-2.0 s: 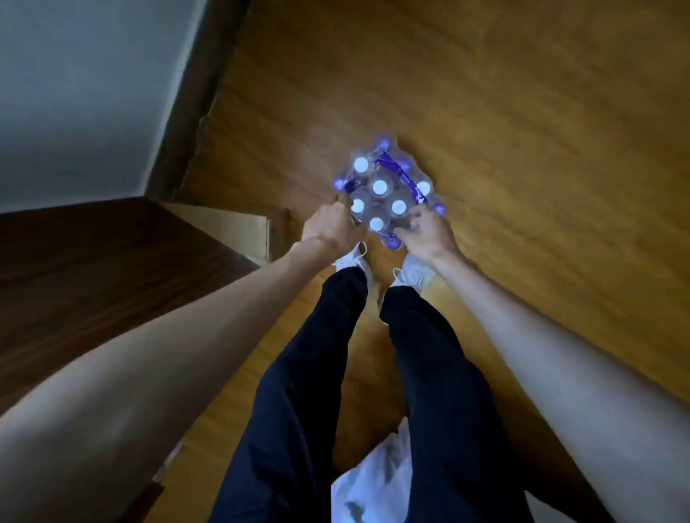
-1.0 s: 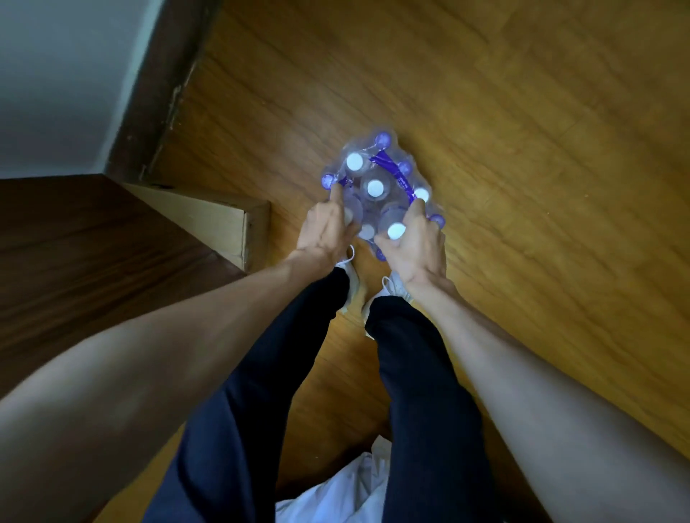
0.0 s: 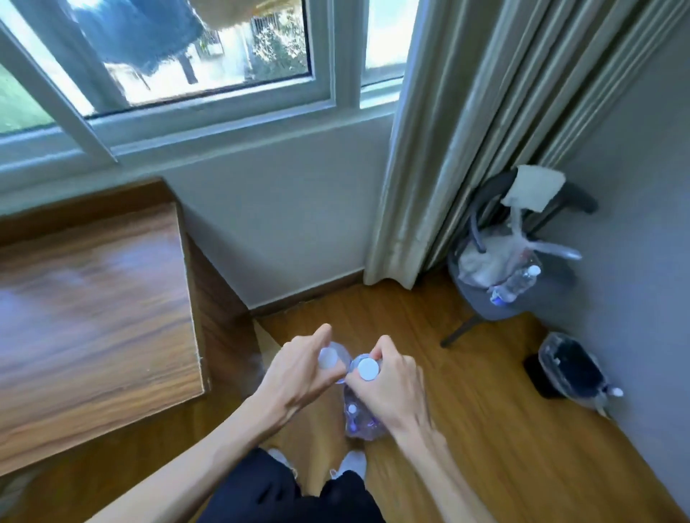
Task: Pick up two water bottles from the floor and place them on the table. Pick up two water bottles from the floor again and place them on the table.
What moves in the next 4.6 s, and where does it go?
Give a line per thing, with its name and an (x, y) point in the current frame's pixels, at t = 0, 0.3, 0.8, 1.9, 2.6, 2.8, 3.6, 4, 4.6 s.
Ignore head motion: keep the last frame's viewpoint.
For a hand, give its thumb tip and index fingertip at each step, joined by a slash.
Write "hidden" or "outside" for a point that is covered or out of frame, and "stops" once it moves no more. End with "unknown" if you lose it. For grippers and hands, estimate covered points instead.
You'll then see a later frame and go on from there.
clear water bottle with blue label: (333, 358) (246, 392) outside outside outside outside outside outside outside
clear water bottle with blue label: (365, 370) (276, 394) outside outside outside outside outside outside outside
left hand: (344, 362)/(329, 349) (240, 396)/(216, 388) outside outside outside outside outside outside outside
right hand: (347, 370)/(372, 363) (237, 395)/(272, 380) outside outside outside outside outside outside outside

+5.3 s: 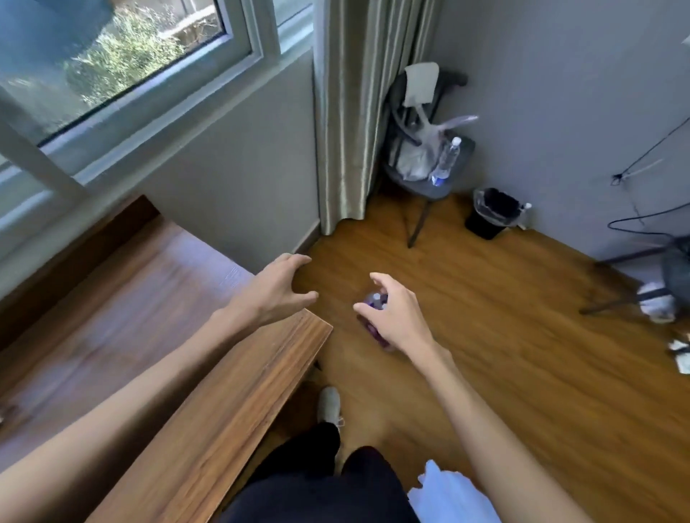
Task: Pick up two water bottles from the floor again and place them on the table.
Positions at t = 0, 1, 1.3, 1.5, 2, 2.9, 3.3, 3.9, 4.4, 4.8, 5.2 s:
clear water bottle with blue label: hidden (391, 296) (391, 296) (391, 296) (385, 307) (394, 279) (408, 243) (397, 263) outside outside outside
clear water bottle with blue label: hidden (389, 316) (389, 316) (389, 316) (385, 322) (405, 287) (434, 240) (419, 241) (217, 458) outside outside
left hand: (317, 293)/(308, 258) (393, 268)/(379, 261) (382, 284)/(371, 282) (381, 299)/(371, 295) (384, 309)/(377, 303) (396, 282)/(387, 276) (412, 241)/(389, 236) (391, 255)/(372, 266) (172, 495)/outside outside outside
right hand: (357, 304)/(373, 275) (417, 271)/(421, 266) (397, 290)/(402, 288) (391, 304)/(396, 302) (381, 322)/(386, 323) (401, 285)/(410, 286) (429, 239)/(435, 236) (403, 245)/(406, 232) (179, 465)/(201, 420) outside outside

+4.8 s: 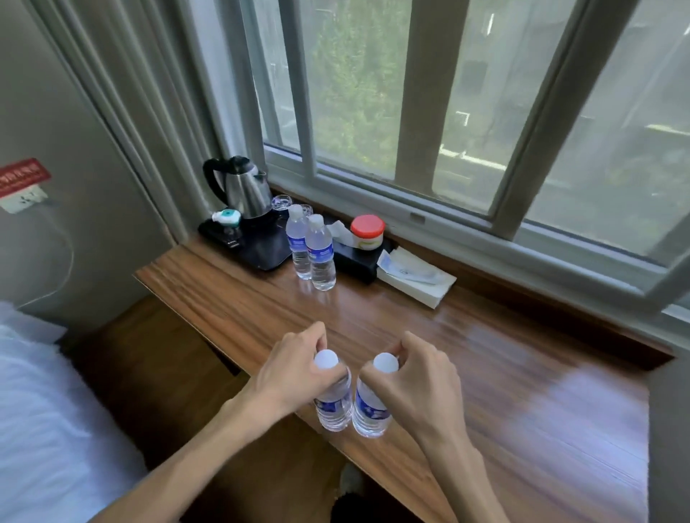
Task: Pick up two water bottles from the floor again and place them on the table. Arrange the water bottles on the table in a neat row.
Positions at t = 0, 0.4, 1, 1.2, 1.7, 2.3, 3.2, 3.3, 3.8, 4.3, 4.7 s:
clear water bottle with blue label: (331, 393) (282, 285) (270, 241) (270, 233) (268, 231) (282, 255) (231, 243) (229, 230) (261, 210) (271, 203) (268, 202)
clear water bottle with blue label: (374, 397) (307, 285) (286, 248) (284, 240) (282, 240) (304, 268) (255, 257) (248, 238) (267, 212) (284, 208) (283, 208)
left hand: (346, 362)/(319, 356) (295, 277)/(275, 269) (283, 237)/(274, 230) (282, 231)/(273, 223) (287, 231)/(275, 222) (278, 276)/(284, 253) (236, 265)/(239, 237) (232, 252)/(236, 230) (262, 226)/(262, 215) (273, 220)/(269, 208) (270, 221)/(266, 207)
right hand: (370, 366)/(392, 370) (303, 276)/(323, 279) (291, 241)/(304, 246) (290, 232)/(303, 239) (289, 232)/(305, 239) (288, 285)/(317, 281) (242, 267)/(267, 262) (233, 248)/(258, 246) (256, 221)/(272, 222) (273, 219)/(288, 222) (266, 221)/(292, 222)

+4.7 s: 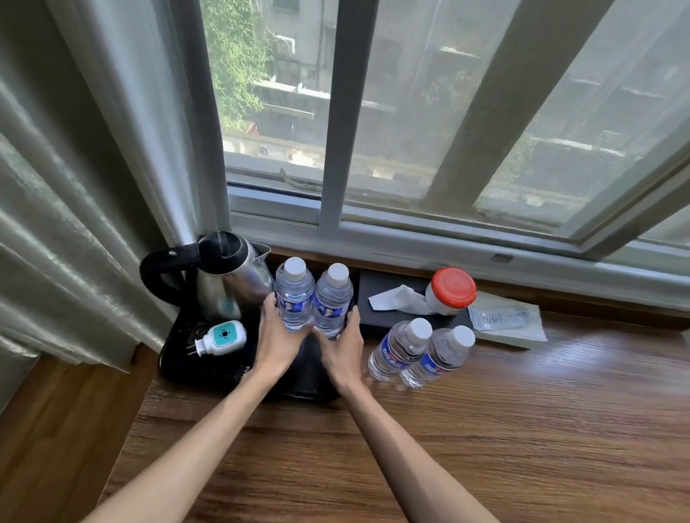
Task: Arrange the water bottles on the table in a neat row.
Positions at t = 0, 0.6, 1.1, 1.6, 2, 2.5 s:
clear water bottle with blue label: (398, 349) (398, 349) (394, 346) (350, 362) (280, 342) (290, 330)
clear water bottle with blue label: (437, 357) (437, 357) (438, 355) (397, 367) (323, 343) (328, 333)
left hand: (316, 327)/(285, 299) (415, 387)/(382, 333) (411, 379)/(394, 343) (368, 394)/(355, 360) (305, 374)/(283, 348) (307, 355)/(283, 337)
right hand: (308, 327)/(338, 308) (417, 399)/(451, 379) (410, 378)/(429, 353) (370, 391)/(393, 364) (305, 370)/(326, 339) (307, 357)/(324, 339)

